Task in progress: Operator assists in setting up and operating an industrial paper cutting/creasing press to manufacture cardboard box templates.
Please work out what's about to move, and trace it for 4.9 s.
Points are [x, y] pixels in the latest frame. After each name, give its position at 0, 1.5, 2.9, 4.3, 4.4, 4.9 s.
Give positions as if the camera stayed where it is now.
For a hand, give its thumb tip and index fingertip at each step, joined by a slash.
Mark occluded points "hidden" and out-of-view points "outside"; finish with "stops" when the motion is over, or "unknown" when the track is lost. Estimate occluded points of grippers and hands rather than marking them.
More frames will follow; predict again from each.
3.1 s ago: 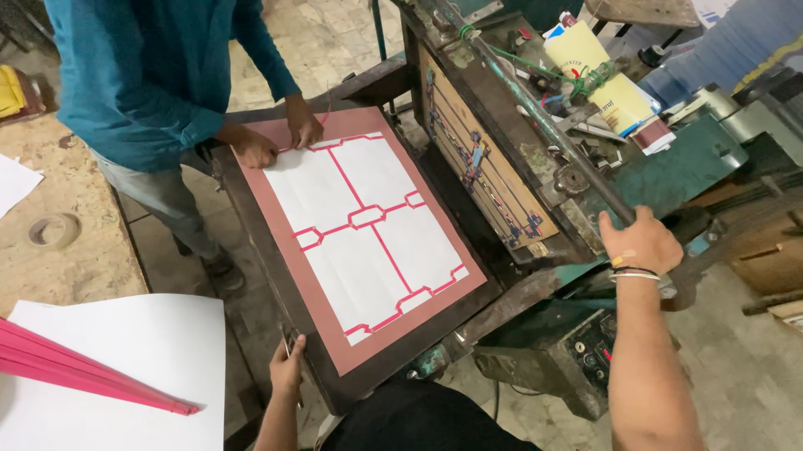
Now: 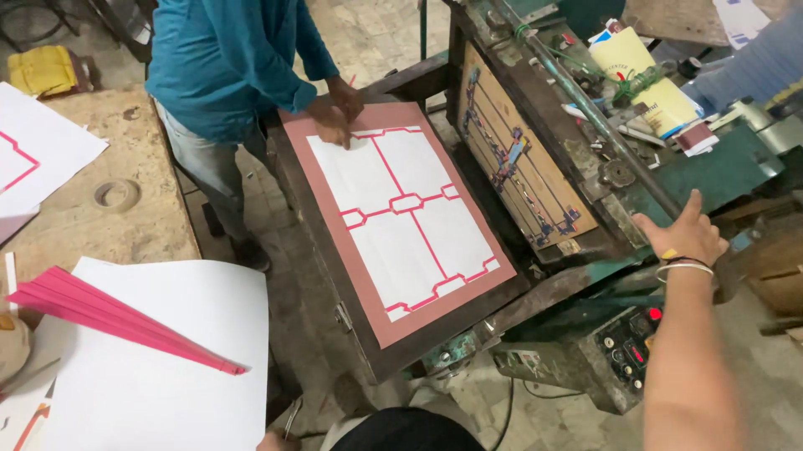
small metal snips: [291, 418] [299, 404] [303, 406] [295, 411] stops
left hand: [294, 435]/[289, 433] [311, 416]/[300, 426] [314, 422]/[306, 425] [309, 432]/[298, 430] [308, 433]/[299, 429] [302, 424]/[293, 421]

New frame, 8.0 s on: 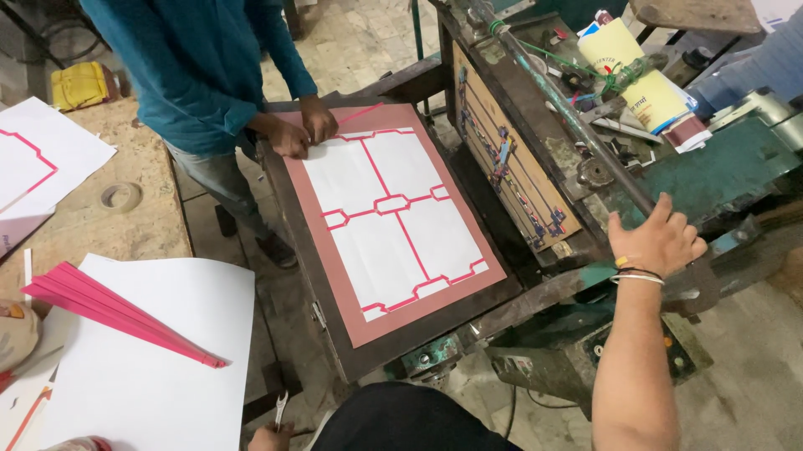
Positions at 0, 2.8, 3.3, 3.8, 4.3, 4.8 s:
small metal snips: [280, 411] [257, 188] [262, 190] [274, 183] [273, 170] [259, 178]
left hand: [292, 424]/[280, 428] [254, 192]/[266, 206] [255, 189]/[266, 205] [272, 180]/[277, 199] [267, 174]/[271, 196] [251, 148]/[252, 154]

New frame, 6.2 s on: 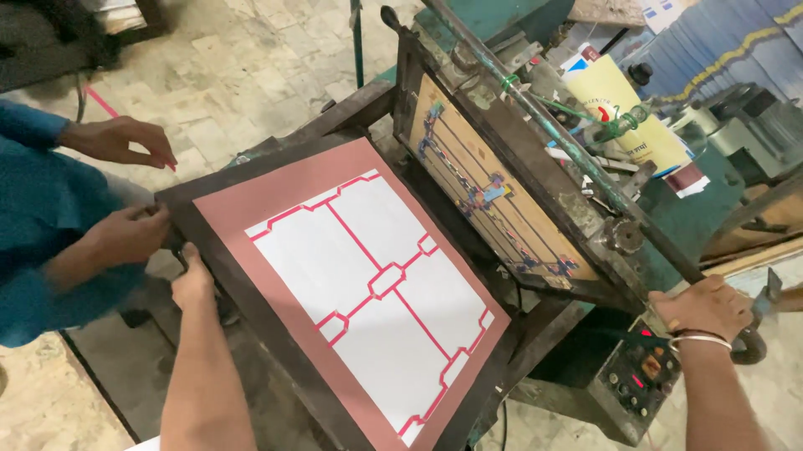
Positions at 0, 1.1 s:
small metal snips: [181, 258] outside
left hand: [196, 246]/[201, 283] outside
right hand: [655, 297]/[722, 284] [671, 298]/[712, 289]

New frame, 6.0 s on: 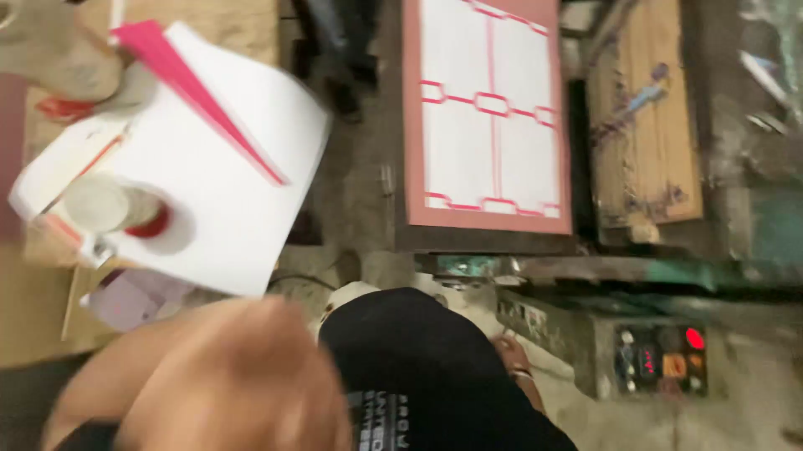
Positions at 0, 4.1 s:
right hand: [494, 339]/[492, 339] [591, 393]/[606, 403]

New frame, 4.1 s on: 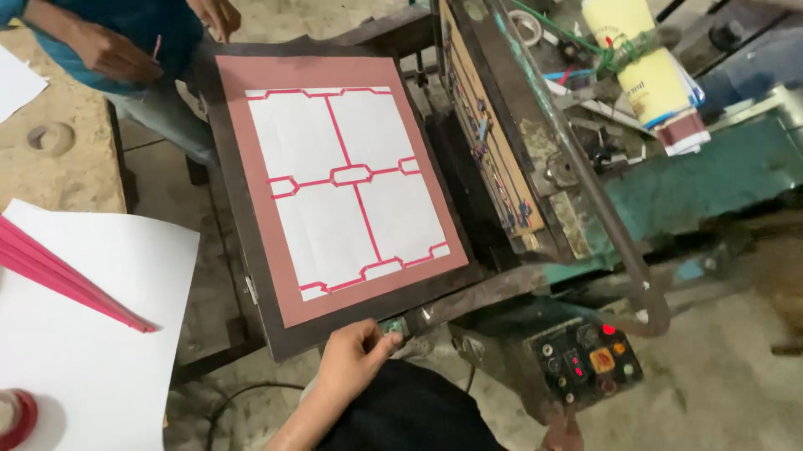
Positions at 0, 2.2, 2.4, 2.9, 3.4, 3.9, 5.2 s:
left hand: [397, 336]/[376, 346] [304, 333]/[289, 316] [314, 353]/[296, 329] [384, 368]/[384, 345] [375, 371]/[373, 337] [364, 359]/[374, 345] [377, 335]/[366, 343]
right hand: [546, 394]/[569, 392] [492, 366]/[517, 354] [474, 328]/[495, 325] [444, 326]/[378, 349] [437, 328]/[363, 356] [422, 344]/[362, 358] [417, 346]/[361, 361]

